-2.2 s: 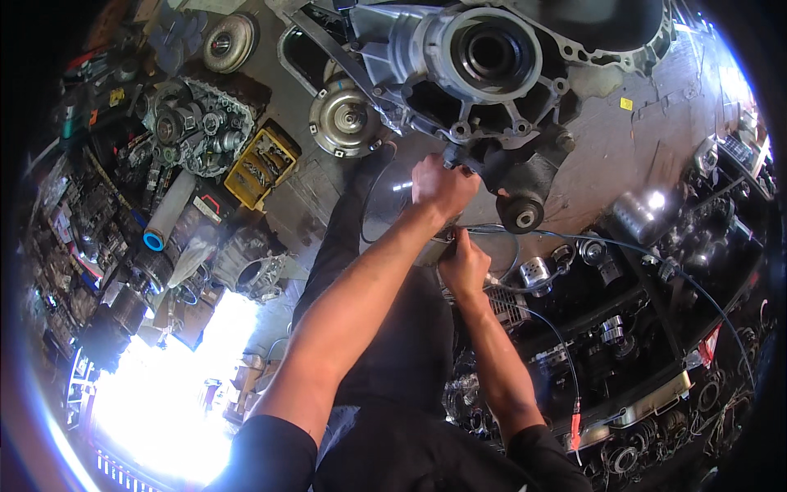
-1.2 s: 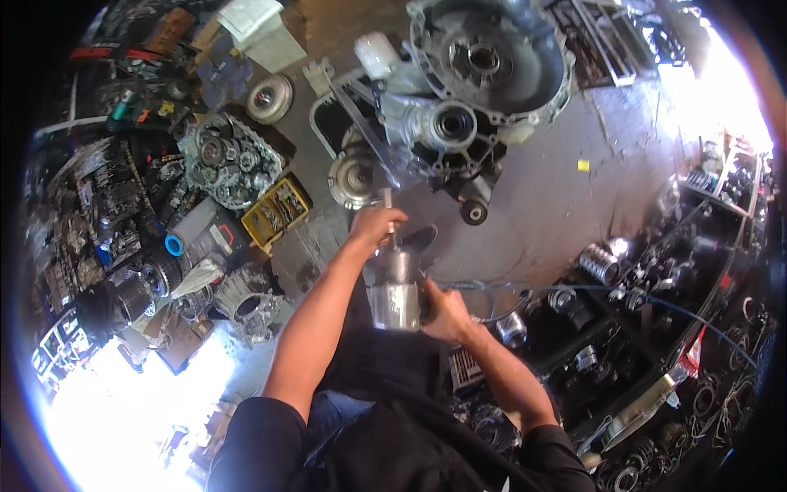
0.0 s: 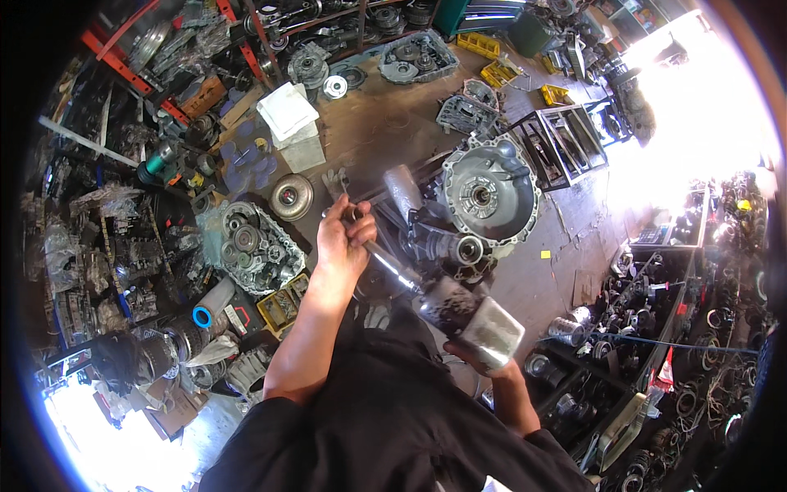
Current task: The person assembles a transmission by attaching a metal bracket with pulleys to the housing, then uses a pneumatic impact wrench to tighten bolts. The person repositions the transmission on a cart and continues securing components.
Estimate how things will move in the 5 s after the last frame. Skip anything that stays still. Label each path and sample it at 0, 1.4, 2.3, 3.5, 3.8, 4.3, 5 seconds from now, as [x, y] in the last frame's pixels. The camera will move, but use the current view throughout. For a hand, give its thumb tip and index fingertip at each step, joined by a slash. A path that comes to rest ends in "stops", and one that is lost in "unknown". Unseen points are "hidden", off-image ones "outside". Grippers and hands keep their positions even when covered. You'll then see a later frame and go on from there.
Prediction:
pneumatic impact wrench: [473, 322] [505, 264] [478, 243] [475, 237] stops
long steel socket extension: [384, 258] [457, 234] [453, 244] [426, 219] stops
left hand: [346, 195]/[352, 206] [441, 207]/[444, 219] [439, 225]/[441, 227] [419, 228]/[416, 238] stops
right hand: [450, 350]/[453, 331] [486, 294]/[492, 284] [463, 270]/[469, 267] [458, 262]/[465, 255] [454, 259]/[463, 247] [459, 261]/[466, 255] [456, 262]/[463, 245]

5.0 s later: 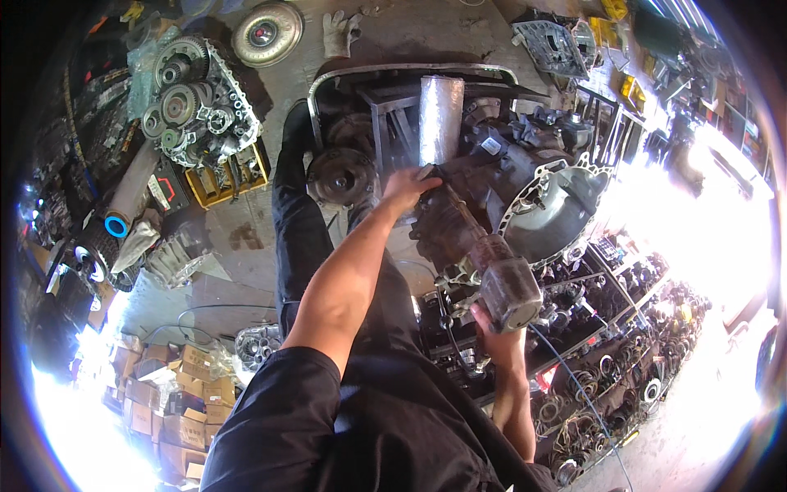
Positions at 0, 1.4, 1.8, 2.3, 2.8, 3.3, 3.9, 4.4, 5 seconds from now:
pneumatic impact wrench: [505, 283] [505, 286] [486, 282] [476, 333] [474, 364] [430, 401] [426, 420] [434, 418] [501, 392]
long steel socket extension: [461, 208] [456, 210] [442, 193] [339, 201] [229, 215] [234, 241] [331, 252] [433, 264] [497, 261]
left hand: [441, 183]/[427, 175] [454, 185]/[460, 197] [445, 175]/[449, 186] [344, 158]/[344, 171] [236, 206]/[230, 213] [241, 237]/[232, 240] [333, 238]/[324, 237] [421, 258]/[418, 246] [485, 260]/[481, 248]
right hand: [474, 309]/[492, 286] [475, 312]/[491, 284] [462, 307]/[471, 299] [451, 344]/[458, 333] [449, 364]/[449, 363] [404, 397]/[411, 395] [408, 412]/[413, 405] [420, 408]/[417, 404] [489, 382]/[486, 383]

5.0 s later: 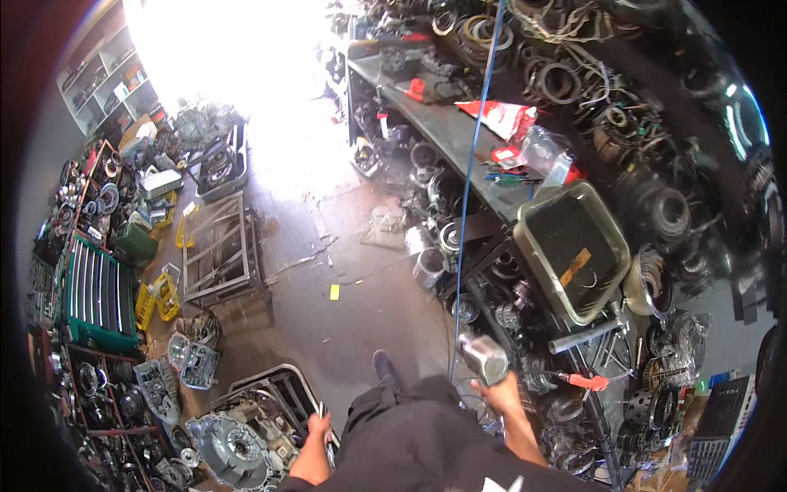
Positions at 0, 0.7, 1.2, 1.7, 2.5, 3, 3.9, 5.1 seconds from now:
pneumatic impact wrench: [483, 358] [424, 165] [426, 109] [412, 100] [407, 87] [407, 87] [407, 87] hidden
long steel socket extension: [321, 412] [293, 344] [278, 229] [287, 128] [372, 65] [369, 58] hidden hidden
left hand: [332, 413]/[326, 417] [305, 347]/[301, 353] [285, 237]/[282, 241] [289, 137]/[284, 140] [369, 73]/[372, 70] [358, 75]/[361, 75] [319, 139]/[327, 144] [326, 237]/[330, 236]
right hand: [473, 377]/[484, 368] [422, 191]/[429, 193] [426, 127]/[437, 128] [413, 120]/[424, 118] [385, 102]/[391, 102] [325, 147]/[327, 153] [238, 187]/[239, 186] [208, 278]/[210, 279]

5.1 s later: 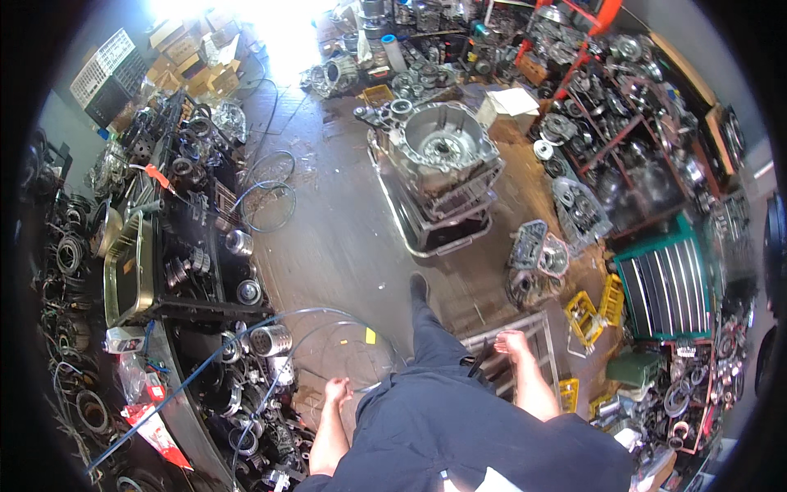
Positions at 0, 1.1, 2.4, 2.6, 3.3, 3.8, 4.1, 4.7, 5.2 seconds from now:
aluminium transmission with bell housing: [439, 153] [440, 176] [433, 177] [431, 181] [438, 187] [429, 181] [442, 190] [428, 188] [439, 187]
left hand: [348, 379]/[346, 381] [369, 163]/[371, 175] [379, 155]/[380, 160] [378, 154]/[379, 160] [379, 150]/[378, 154] [381, 149]/[382, 155] [384, 144]/[383, 151] [389, 138]/[386, 144] [388, 133]/[385, 138]
right hand: [499, 335]/[497, 334] [501, 139]/[507, 155] [509, 151]/[511, 161] [508, 154]/[510, 165] [515, 159]/[517, 169] [509, 158]/[510, 169] [521, 165]/[524, 176] [514, 172]/[514, 182] [519, 163]/[522, 174]

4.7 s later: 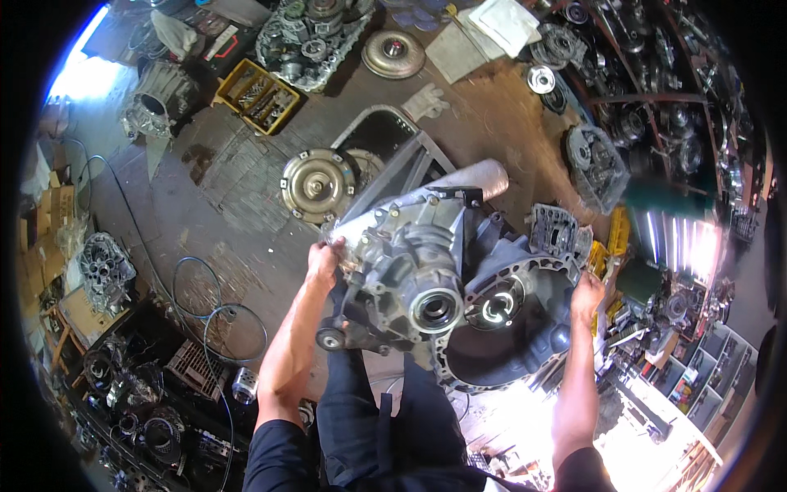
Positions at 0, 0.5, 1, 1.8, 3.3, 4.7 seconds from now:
aluminium transmission with bell housing: [455, 298] [467, 283] [467, 306] [441, 299] [430, 283] [442, 286]
roll of clear stretch film: [418, 207] [410, 203] [409, 188] [418, 195] hidden [625, 44]
left hand: [346, 238]/[343, 241] [341, 234]/[336, 233] [334, 213]/[327, 208] [335, 202]/[329, 198] unknown
right hand: [585, 270]/[581, 277] [585, 233]/[585, 242] [588, 245]/[585, 257] [573, 286]/[569, 292] [536, 286]/[533, 298] [510, 306]/[513, 314]

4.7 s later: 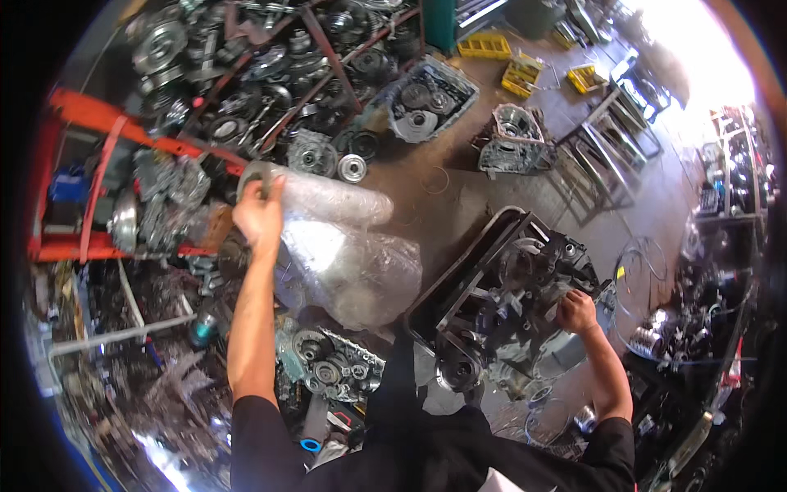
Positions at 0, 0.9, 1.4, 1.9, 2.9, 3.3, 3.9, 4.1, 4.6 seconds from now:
roll of clear stretch film: [317, 198] [372, 172] [380, 175] stops
left hand: [282, 181]/[270, 188] [370, 176]/[367, 163] [377, 254]/[372, 236] [321, 426]/[313, 424] [398, 295]/[395, 289] [400, 309]/[396, 301] [474, 267]/[469, 275] [467, 274]/[468, 279] [484, 239]/[486, 247]
right hand: [560, 307]/[566, 308] [564, 318]/[570, 319] [560, 310]/[567, 313] [548, 306]/[558, 300] [482, 415]/[470, 410] [488, 414]/[476, 410] [531, 407]/[518, 406] [531, 410]/[518, 410] [517, 408]/[511, 409]

